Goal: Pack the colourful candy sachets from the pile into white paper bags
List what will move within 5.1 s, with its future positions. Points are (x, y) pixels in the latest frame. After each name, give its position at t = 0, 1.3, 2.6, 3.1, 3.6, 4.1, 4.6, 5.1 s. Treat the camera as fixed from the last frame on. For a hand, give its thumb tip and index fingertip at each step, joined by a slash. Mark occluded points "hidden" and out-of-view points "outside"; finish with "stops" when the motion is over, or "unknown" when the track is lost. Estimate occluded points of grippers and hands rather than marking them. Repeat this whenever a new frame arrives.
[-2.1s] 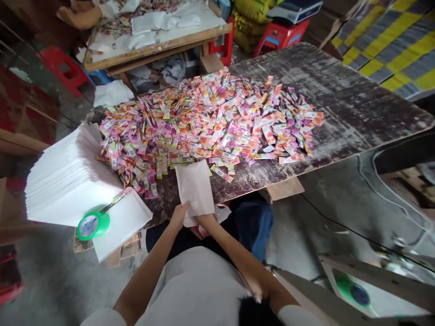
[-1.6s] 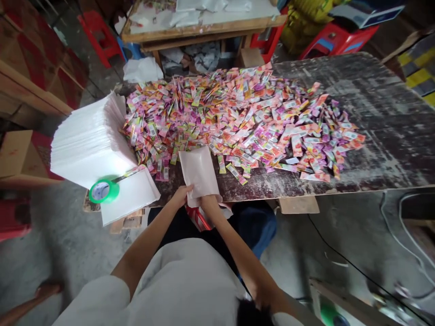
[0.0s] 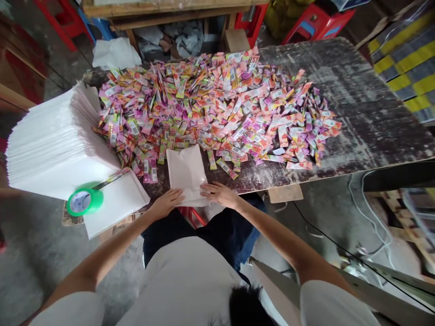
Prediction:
white paper bag: (187, 175) (192, 192) hidden hidden hidden hidden hidden hidden
right hand: (210, 199)/(200, 194) (208, 190)/(208, 181) unknown

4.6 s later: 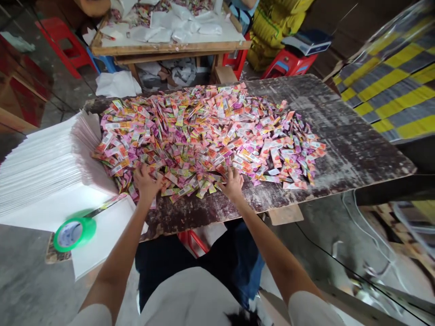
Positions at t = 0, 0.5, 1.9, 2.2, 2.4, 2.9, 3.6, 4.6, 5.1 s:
left hand: (163, 176)/(147, 164) (155, 159)/(136, 154) (209, 168)/(207, 155) (203, 157)/(206, 146) (188, 206)/(177, 186) (178, 180)/(167, 170) (151, 179)/(151, 181) (186, 195)/(179, 191) unknown
right hand: (217, 180)/(227, 166) (196, 187)/(206, 174) (213, 171)/(218, 164) unknown

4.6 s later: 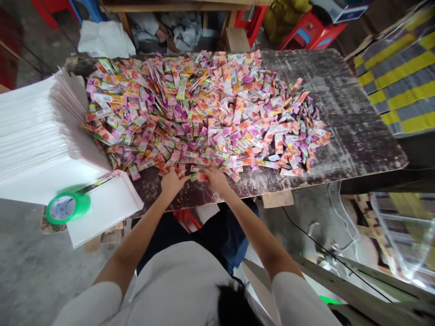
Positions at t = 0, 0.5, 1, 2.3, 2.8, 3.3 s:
handful of colourful candy sachets: hidden (231, 158) (255, 152) (245, 154) (240, 156) (263, 180)
right hand: (208, 178)/(203, 174) (223, 161)/(227, 154) (245, 149)/(243, 149) (236, 155)/(239, 157) (228, 160)/(234, 159) (255, 175)/(251, 176)

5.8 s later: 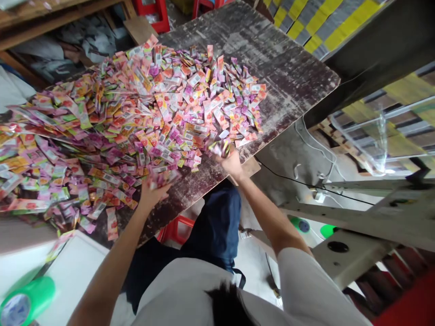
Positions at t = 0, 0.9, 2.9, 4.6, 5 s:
white paper bag: (71, 276) (71, 276) (71, 276) (116, 253) (108, 255)
handful of colourful candy sachets: (222, 149) (217, 134) (141, 244) (165, 198) (167, 206)
left hand: (171, 183)/(165, 179) (161, 148)/(157, 146) (137, 254)/(140, 240) (138, 231)/(131, 226) (130, 241)/(127, 231)
right hand: (213, 156)/(213, 150) (206, 139)/(209, 135) (136, 273)/(140, 255) (156, 212)/(161, 207) (156, 221)/(158, 203)

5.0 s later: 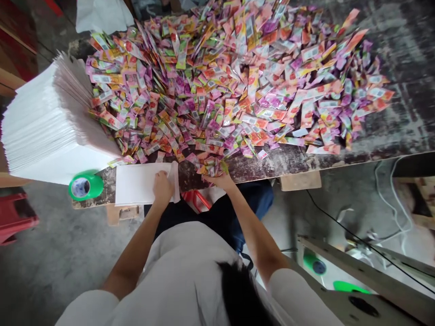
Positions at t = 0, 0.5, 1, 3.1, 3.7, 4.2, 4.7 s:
white paper bag: (145, 183) (148, 181) (139, 180) (159, 161) (165, 159) (164, 161) (159, 163)
handful of colourful candy sachets: (213, 168) (184, 176) (179, 175) hidden (183, 187) (180, 191) (184, 184)
left hand: (167, 181)/(167, 173) (170, 175)/(173, 171) (166, 175)/(170, 171) (188, 188)/(186, 179) (184, 179)/(183, 177) (181, 178)/(181, 177) (175, 194)/(174, 181)
right hand: (200, 175)/(204, 162) (192, 179)/(188, 163) (185, 175)/(178, 166) unknown

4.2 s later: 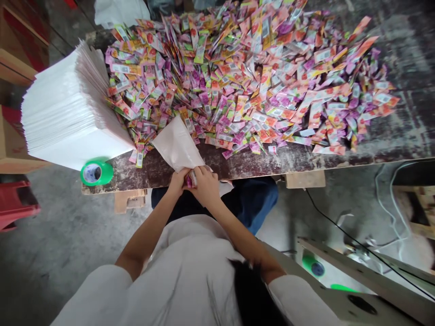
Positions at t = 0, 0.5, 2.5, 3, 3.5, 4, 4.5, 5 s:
white paper bag: (179, 148) (175, 150) (187, 151) (196, 152) (201, 158) stops
left hand: (192, 167)/(191, 167) (186, 182)/(184, 170) (192, 186)/(193, 181) (195, 189)/(196, 183) (194, 178)/(197, 169) (189, 176)/(187, 175) (190, 178)/(187, 180) (179, 187)/(189, 174)

